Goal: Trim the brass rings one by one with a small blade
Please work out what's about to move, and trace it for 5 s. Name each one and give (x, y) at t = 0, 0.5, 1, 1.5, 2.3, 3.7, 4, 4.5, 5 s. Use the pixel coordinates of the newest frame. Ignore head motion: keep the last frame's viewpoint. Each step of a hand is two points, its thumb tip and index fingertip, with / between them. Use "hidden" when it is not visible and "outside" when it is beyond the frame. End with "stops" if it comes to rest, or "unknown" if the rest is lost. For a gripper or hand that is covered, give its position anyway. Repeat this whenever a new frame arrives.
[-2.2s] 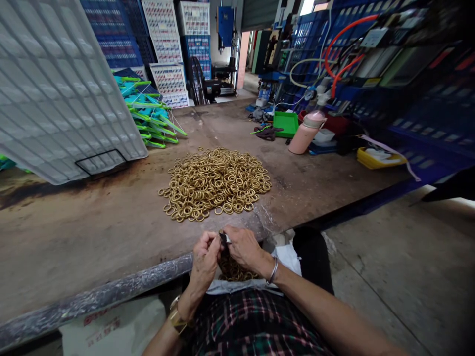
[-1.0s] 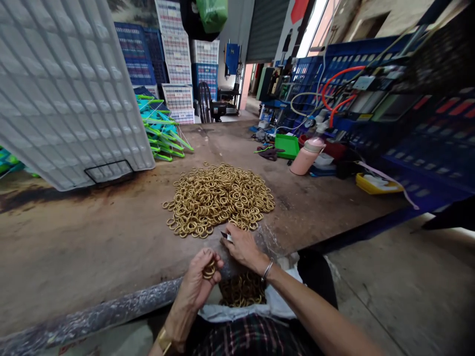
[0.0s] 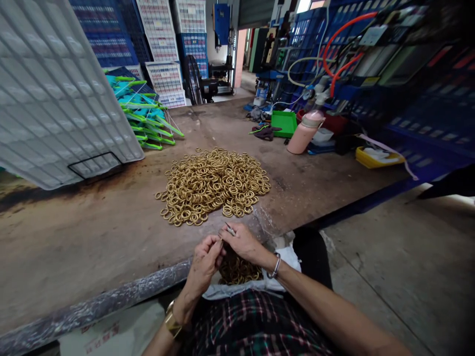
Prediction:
small trimming blade: (230, 229) (227, 240) (226, 233) (226, 212) (230, 226) (225, 237) (231, 221) stops
left hand: (224, 239)/(223, 247) (221, 238)/(221, 248) (223, 244)/(223, 255) (214, 240)/(216, 238) (217, 232)/(218, 235) (219, 238)/(218, 247) (218, 238)/(219, 248) (212, 234)/(211, 239) (218, 231)/(216, 230)
right hand: (222, 232)/(225, 240) (228, 242)/(225, 245) (235, 235)/(229, 232) (230, 214)/(228, 209) (221, 227)/(221, 233) (231, 239)/(224, 235) (235, 224)/(230, 217) (232, 217)/(230, 214) (234, 219)/(230, 216)

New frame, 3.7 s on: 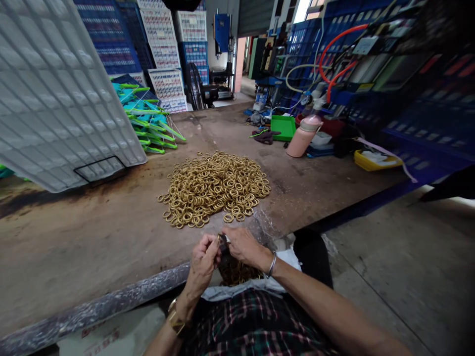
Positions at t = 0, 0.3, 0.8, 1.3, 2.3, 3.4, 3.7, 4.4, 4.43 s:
small trimming blade: (226, 239) (232, 223) (230, 219) (231, 220) (230, 227) (228, 238) (236, 227) (230, 227) (230, 226)
brass ring: hidden (228, 218) (228, 221) (228, 224) (221, 234) (222, 240) (226, 244) hidden hidden
left hand: (220, 240)/(219, 249) (219, 239)/(220, 250) (213, 236)/(212, 241) (219, 233)/(217, 232) (221, 232)/(221, 238) (219, 237)/(219, 245) (222, 241)/(221, 251) (216, 240)/(214, 241) (216, 239)/(214, 241)
right hand: (231, 241)/(225, 238) (235, 227)/(231, 220) (233, 220)/(230, 217) (235, 222)/(231, 218) (222, 229)/(224, 232) (231, 242)/(224, 239) (241, 233)/(234, 228) (233, 228)/(230, 223) (233, 228)/(230, 224)

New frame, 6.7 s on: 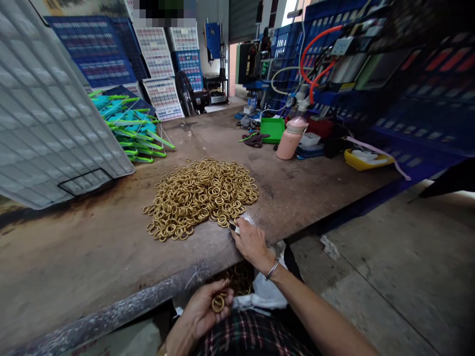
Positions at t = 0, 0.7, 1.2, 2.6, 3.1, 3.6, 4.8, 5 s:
small trimming blade: (235, 228) (236, 234) (231, 248) (225, 267) (220, 269) (242, 225) (223, 251) (221, 251)
brass ring: hidden (231, 232) (221, 249) (215, 269) (214, 271) (222, 271) hidden hidden
left hand: (227, 281)/(229, 285) (219, 281)/(215, 279) (220, 282)/(221, 289) (214, 271)/(214, 277) (213, 271)/(213, 279) (222, 277)/(227, 285) (206, 257)/(208, 264) (208, 259)/(212, 267)
right hand: (236, 230)/(237, 225) (239, 235)/(234, 230) (228, 249)/(221, 245) (223, 268)/(217, 269) (224, 273)/(218, 267) (243, 230)/(241, 226) (214, 253)/(215, 258) (213, 252)/(215, 259)

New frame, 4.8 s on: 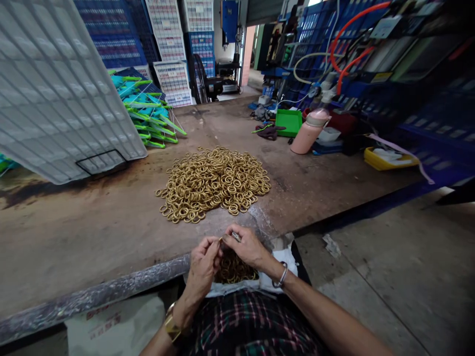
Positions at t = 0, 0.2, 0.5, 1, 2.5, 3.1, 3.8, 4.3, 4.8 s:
small trimming blade: (235, 235) (234, 235) (234, 239) (227, 245) (229, 227) (228, 219) (228, 217) (229, 219) (221, 234)
left hand: (220, 239)/(220, 246) (221, 241)/(223, 250) (221, 241)/(223, 247) (223, 245)/(222, 254) (217, 229)/(219, 228) (218, 221)/(222, 219) (216, 225)/(218, 231) (215, 229)/(216, 235) (214, 231)/(214, 237)
right hand: (226, 237)/(227, 241) (226, 236)/(227, 242) (229, 239)/(226, 244) (232, 248)/(224, 245) (221, 226)/(220, 231) (221, 218)/(222, 226) (219, 219)/(221, 227) (219, 220)/(218, 230) (226, 237)/(219, 234)

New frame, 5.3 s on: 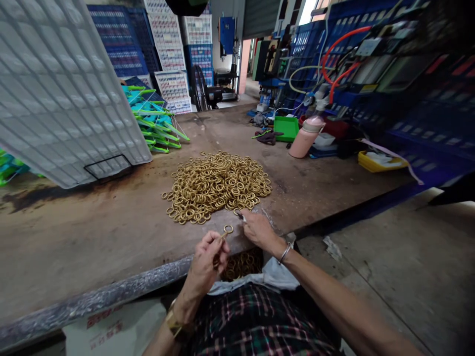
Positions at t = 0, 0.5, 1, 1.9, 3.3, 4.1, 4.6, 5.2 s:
small trimming blade: (242, 218) (228, 225) (232, 219) (239, 222) (222, 204) (235, 220) (231, 224) (228, 234)
left hand: (221, 237)/(221, 245) (211, 235)/(210, 237) (224, 232)/(222, 228) (224, 233)/(224, 238) (213, 235)/(213, 240) (219, 227)/(217, 229) (222, 230)/(223, 237) (222, 231)/(222, 239)
right hand: (244, 224)/(239, 220) (229, 228)/(229, 224) (227, 231)/(226, 227) (231, 224)/(229, 233) (227, 205)/(223, 202) (227, 223)/(226, 228) (222, 225)/(225, 233) (232, 238)/(226, 237)

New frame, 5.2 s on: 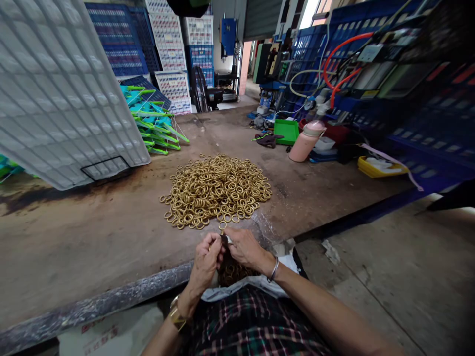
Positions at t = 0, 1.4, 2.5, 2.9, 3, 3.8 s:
small trimming blade: (227, 239) (224, 223) (227, 231) (227, 237) (226, 238) (225, 227)
handful of brass rings: hidden (204, 256) hidden hidden hidden (220, 291)
brass ring: (222, 225) (222, 228) (218, 236) (218, 236) (218, 237) (232, 274)
left hand: (221, 237)/(221, 244) (210, 238)/(208, 241) (218, 237)/(219, 242) (217, 236)/(218, 243) (217, 236)/(218, 243) (232, 271)/(232, 276)
right hand: (231, 243)/(225, 243) (227, 226)/(224, 222) (219, 232)/(223, 239) (225, 237)/(222, 241) (227, 240)/(222, 241) (224, 230)/(226, 224)

